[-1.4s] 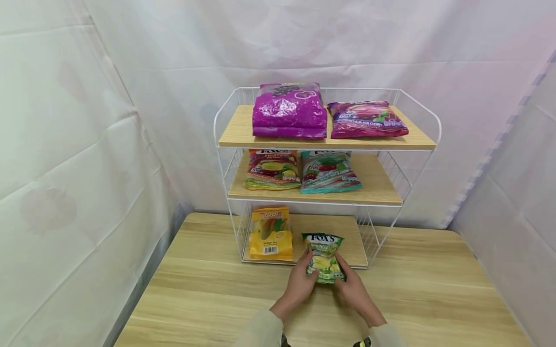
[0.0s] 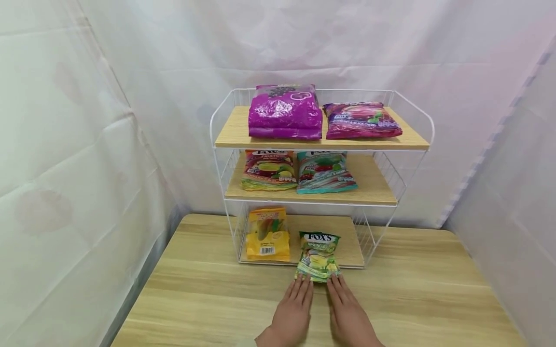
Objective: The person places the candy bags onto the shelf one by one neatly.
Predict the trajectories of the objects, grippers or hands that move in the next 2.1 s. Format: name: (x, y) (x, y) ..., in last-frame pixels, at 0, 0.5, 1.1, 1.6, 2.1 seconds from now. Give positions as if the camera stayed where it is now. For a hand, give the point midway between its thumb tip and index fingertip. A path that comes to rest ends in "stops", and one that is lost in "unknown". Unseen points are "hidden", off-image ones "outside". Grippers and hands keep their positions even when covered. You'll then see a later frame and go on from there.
green Fox's candy bag: (318, 256) (317, 253) (318, 249) (317, 244) (317, 243)
left hand: (312, 300) (314, 299) (315, 290) stops
right hand: (330, 296) (329, 293) (328, 287) stops

